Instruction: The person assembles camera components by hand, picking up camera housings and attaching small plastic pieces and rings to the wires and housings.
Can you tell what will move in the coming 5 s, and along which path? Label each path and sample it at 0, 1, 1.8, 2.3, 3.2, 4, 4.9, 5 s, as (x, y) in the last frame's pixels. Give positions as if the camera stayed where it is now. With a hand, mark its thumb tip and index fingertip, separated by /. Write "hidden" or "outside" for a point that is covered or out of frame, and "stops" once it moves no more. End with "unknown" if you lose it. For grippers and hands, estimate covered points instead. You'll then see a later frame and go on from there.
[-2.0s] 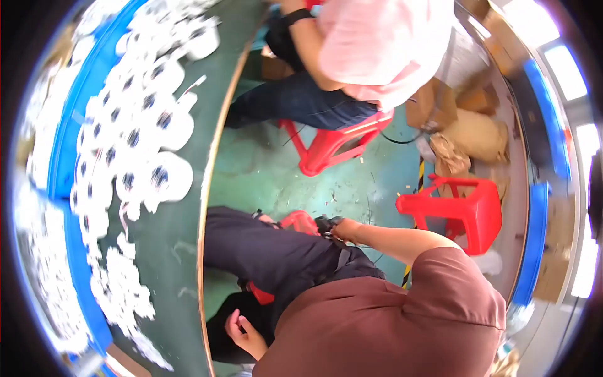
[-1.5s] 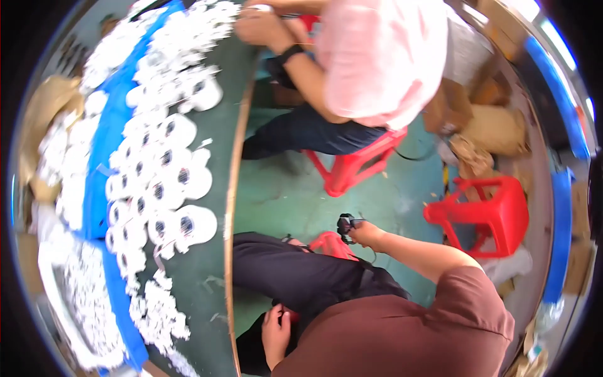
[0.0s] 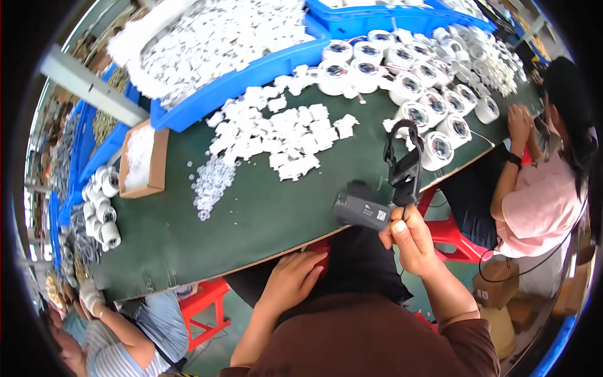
black device with clamp and cable: (388, 193) (321, 250) (255, 306) (231, 307) stops
white camera housing with wire: (411, 117) hidden hidden hidden (410, 116) (400, 75) (259, 234) (259, 235)
left hand: (320, 270)/(324, 256) (305, 277)/(310, 241) (239, 307)/(248, 304) (207, 314)/(199, 308) (275, 232)/(280, 225) (280, 232)/(283, 224) (282, 234)/(256, 207) (286, 234)/(260, 208)
right hand: (396, 223)/(390, 226) (345, 255)/(338, 255) (297, 291)/(285, 284) (316, 276)/(305, 269) (409, 131)/(416, 98) (414, 92)/(407, 64) (276, 241)/(263, 230) (271, 234)/(266, 226)

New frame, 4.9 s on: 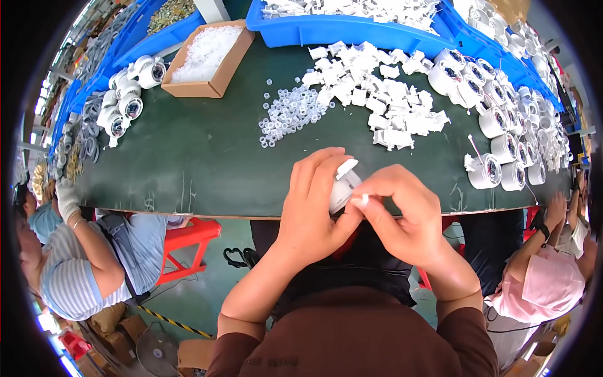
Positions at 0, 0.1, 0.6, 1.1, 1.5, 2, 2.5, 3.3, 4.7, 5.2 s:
white camera housing with wire: (343, 188) (341, 191) (337, 195) (330, 193) (303, 191) (337, 219) (334, 220) (313, 189) (277, 195) (279, 186)
small white plastic cover: hidden hidden hidden hidden (389, 134) (371, 161) (356, 188) (337, 187) (310, 178) (313, 169)
left hand: (356, 199)/(346, 159) (359, 201)/(350, 162) (340, 188)/(341, 177) (331, 182)/(331, 176) (313, 170)/(326, 171) (342, 193)/(356, 189) (334, 194)/(345, 195) (322, 189)/(323, 160) (306, 188)/(303, 170) (310, 183)/(306, 165)
right hand: (359, 204)/(358, 186) (359, 194)/(360, 183) (357, 187)/(358, 178) (380, 176)/(378, 168) (406, 138)/(394, 119) (374, 167)/(369, 146) (371, 197)/(355, 176) (337, 203)/(334, 172) (346, 147)/(341, 142) (332, 112)/(330, 106)

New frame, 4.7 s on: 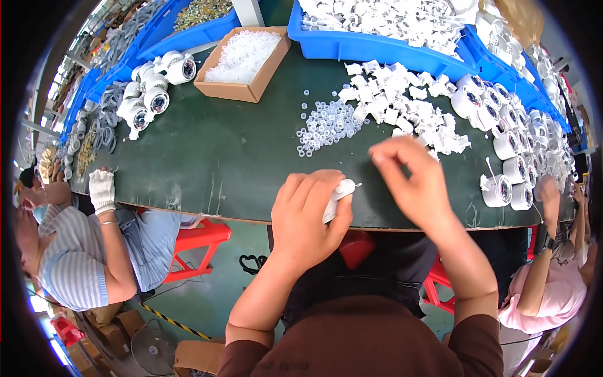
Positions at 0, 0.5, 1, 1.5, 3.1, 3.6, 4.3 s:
white camera housing with wire: (334, 202) (338, 194) (382, 197) (386, 197) (173, 114) stops
white camera housing with wire: (497, 190) (497, 190) hidden hidden (488, 186) (362, 199) (362, 209)
small clear plastic ring: hidden (354, 123) (400, 184) (397, 180) hidden hidden hidden
left hand: (340, 197)/(340, 179) (343, 192)/(343, 175) (388, 199)/(380, 187) (392, 197)/(387, 187) (282, 210)/(268, 176) (369, 211)/(359, 172) (362, 204)/(366, 194)
right hand: (379, 161)/(375, 156) (364, 126)/(363, 120) (402, 164)/(395, 156) (403, 184)/(399, 174) (479, 193)/(498, 166) (377, 227)/(383, 187) (384, 202)/(383, 195)

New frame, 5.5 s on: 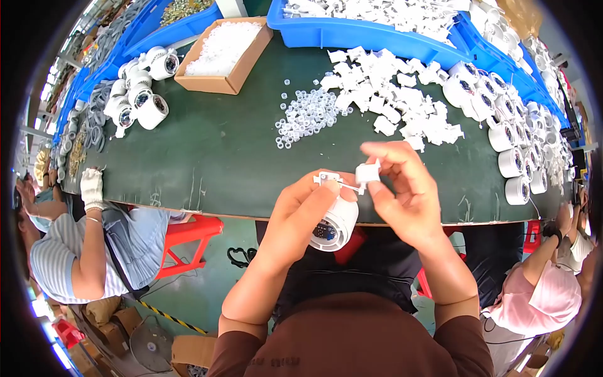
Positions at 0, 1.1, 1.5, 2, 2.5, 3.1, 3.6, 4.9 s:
white camera housing with wire: (333, 221) (330, 184) (333, 187) (316, 204) (314, 203) (301, 202) (328, 203) (281, 219)
small white plastic cover: (367, 172) (344, 183) (343, 183) (318, 186) (323, 187) (312, 185) (335, 188) (305, 209)
small clear plastic ring: hidden hidden hidden hidden hidden (334, 129) (366, 179) (315, 204)
left hand: (328, 180)/(348, 186) (327, 188)/(330, 164) (329, 195)/(331, 169) (321, 195)/(320, 175) (324, 198)/(321, 180) (311, 196)/(305, 180) (328, 200)/(329, 184) (299, 213)/(296, 202)
right hand: (376, 186)/(365, 153) (342, 202)/(342, 169) (340, 203)/(341, 171) (343, 196)/(335, 176) (346, 176)/(340, 170) (345, 131)/(341, 122) (363, 180)/(351, 173) (336, 202)/(329, 197)

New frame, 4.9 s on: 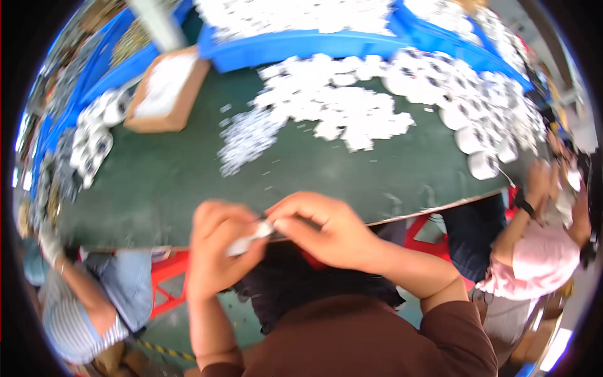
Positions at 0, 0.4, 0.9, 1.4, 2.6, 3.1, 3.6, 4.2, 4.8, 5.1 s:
white camera housing with wire: (244, 242) (101, 163) stops
white camera housing with wire: hidden hidden (486, 136) (484, 139) (311, 185) (288, 218) (286, 226) (279, 219) (273, 231) (274, 240)
white camera housing with wire: hidden (454, 113) (432, 119) (402, 116) stops
white camera housing with wire: (471, 139) (471, 139) (449, 149) (428, 135) stops
white camera housing with wire: (482, 165) (482, 165) (464, 177) (450, 161) stops
small white plastic cover: hidden hidden hidden hidden hidden (351, 150) (351, 150) (351, 150) (355, 148) (341, 165)
left hand: (258, 234)/(250, 226) (172, 203)/(147, 181) (204, 196)/(186, 171) (200, 196)/(189, 176) (316, 216)/(286, 172) (295, 227)/(283, 193) (296, 228)/(281, 205) (285, 214)/(278, 202) (280, 218)/(273, 212) (272, 217)/(276, 210)
right hand: (288, 218)/(280, 214) (475, 128)/(489, 111) (443, 136)/(448, 119) (482, 130)/(487, 117) (331, 210)/(328, 179) (314, 207)/(307, 200) (304, 205)/(302, 201) (295, 209)/(291, 205) (364, 157)/(360, 137) (351, 176)/(338, 154)

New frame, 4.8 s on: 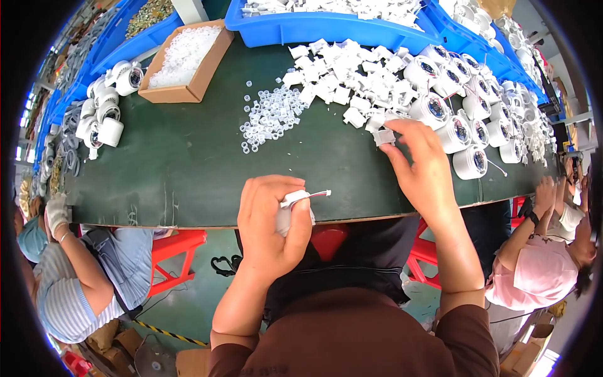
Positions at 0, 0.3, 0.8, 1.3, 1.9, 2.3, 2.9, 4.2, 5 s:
white camera housing with wire: (293, 214) (291, 224) (306, 226) (290, 195) (281, 214) (272, 216) (250, 229) (282, 214) (112, 127)
small white plastic cover: (384, 138) (372, 152) (333, 191) (307, 190) (288, 195) (283, 197) (274, 207) (299, 193) hidden
small clear plastic ring: hidden hidden hidden hidden hidden hidden (253, 144) (308, 186) hidden
left hand: (303, 201)/(297, 193) (295, 199)/(299, 192) (312, 201)/(314, 196) (295, 195)/(297, 168) (306, 205)/(298, 178) (290, 205)/(289, 184) (284, 211)/(279, 192) (304, 198)/(298, 187) (250, 186)/(239, 154)
right hand: (390, 147)/(389, 127) (376, 165)/(366, 141) (343, 202)/(327, 176) (315, 207)/(307, 174) (306, 209)/(305, 180) (313, 196)/(309, 193) (268, 148)/(253, 147) (318, 184)/(307, 178) (425, 125)/(444, 97)

